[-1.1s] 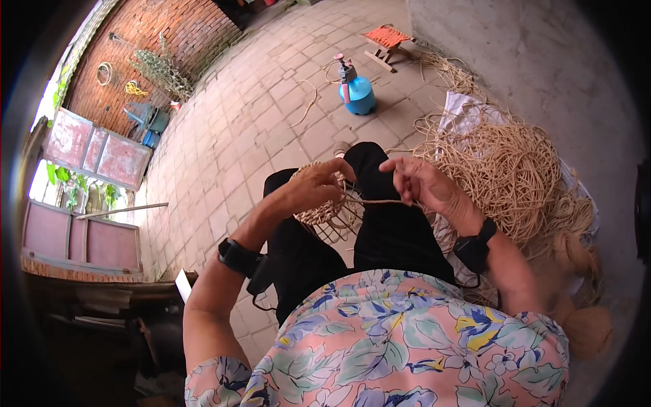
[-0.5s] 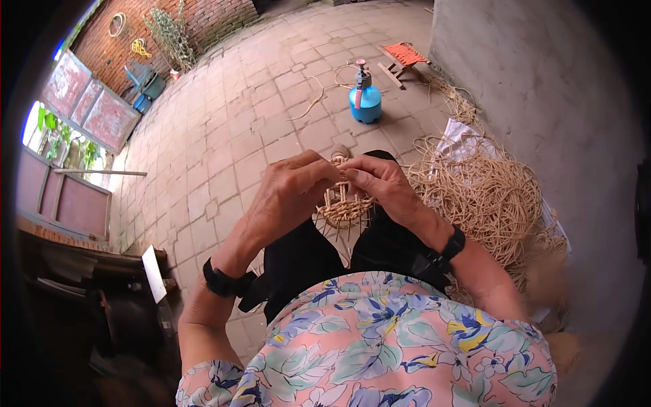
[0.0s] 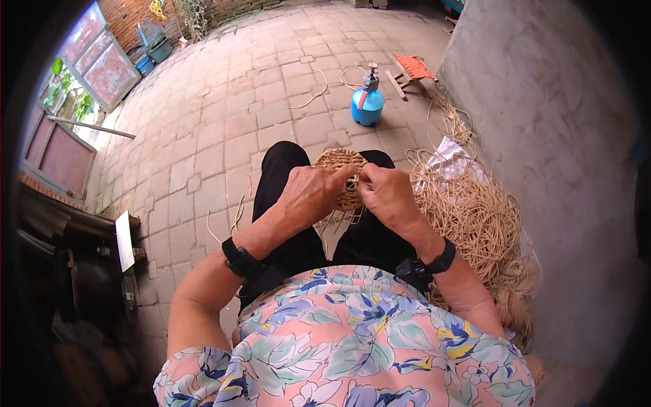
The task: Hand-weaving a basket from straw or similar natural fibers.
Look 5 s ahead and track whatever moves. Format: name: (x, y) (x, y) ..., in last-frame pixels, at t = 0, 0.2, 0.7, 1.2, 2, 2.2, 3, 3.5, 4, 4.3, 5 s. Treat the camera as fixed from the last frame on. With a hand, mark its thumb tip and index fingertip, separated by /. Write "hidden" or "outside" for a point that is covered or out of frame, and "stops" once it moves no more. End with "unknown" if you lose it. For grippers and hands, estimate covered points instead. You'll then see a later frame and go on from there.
long twisted straw weaving strand: (356, 178) (351, 179) (322, 170) (308, 169) (314, 186) (316, 186) (283, 182) (296, 183) (311, 186) (246, 195) (267, 191)
left hand: (335, 185)/(350, 170) (334, 188)/(352, 161) (304, 167)/(309, 141) (291, 168)/(288, 148) (310, 195)/(309, 192) (312, 194)/(311, 191) (251, 180)/(249, 184) (275, 181)/(272, 182) (300, 190)/(300, 186) (174, 208)/(172, 208) (163, 207)/(159, 209)
right hand: (360, 179)/(364, 176) (350, 185)/(351, 178) (376, 157)/(381, 150) (322, 178)/(315, 171) (326, 188)/(324, 181) (326, 187)/(325, 179) (384, 185)/(383, 186) (385, 188)/(386, 188) (383, 186)/(383, 186) (382, 185)/(383, 186) (390, 188)/(390, 187)

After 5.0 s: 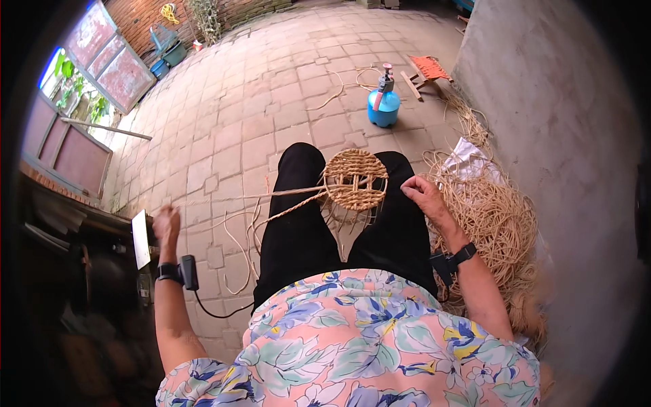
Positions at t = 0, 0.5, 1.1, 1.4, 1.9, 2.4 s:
long twisted straw weaving strand: (280, 193) (312, 199) (338, 176) (338, 173) (324, 158) (298, 174)
left hand: (176, 209)/(172, 212) (302, 210)/(306, 196) (335, 169)/(329, 163) (338, 161)/(334, 160) (324, 160)/(322, 157) (320, 202)/(318, 192)
right hand: (403, 190)/(403, 189) (363, 187)/(360, 181) (351, 201)/(338, 185) (351, 203)/(338, 182) (340, 215)/(334, 189) (333, 201)/(331, 202)

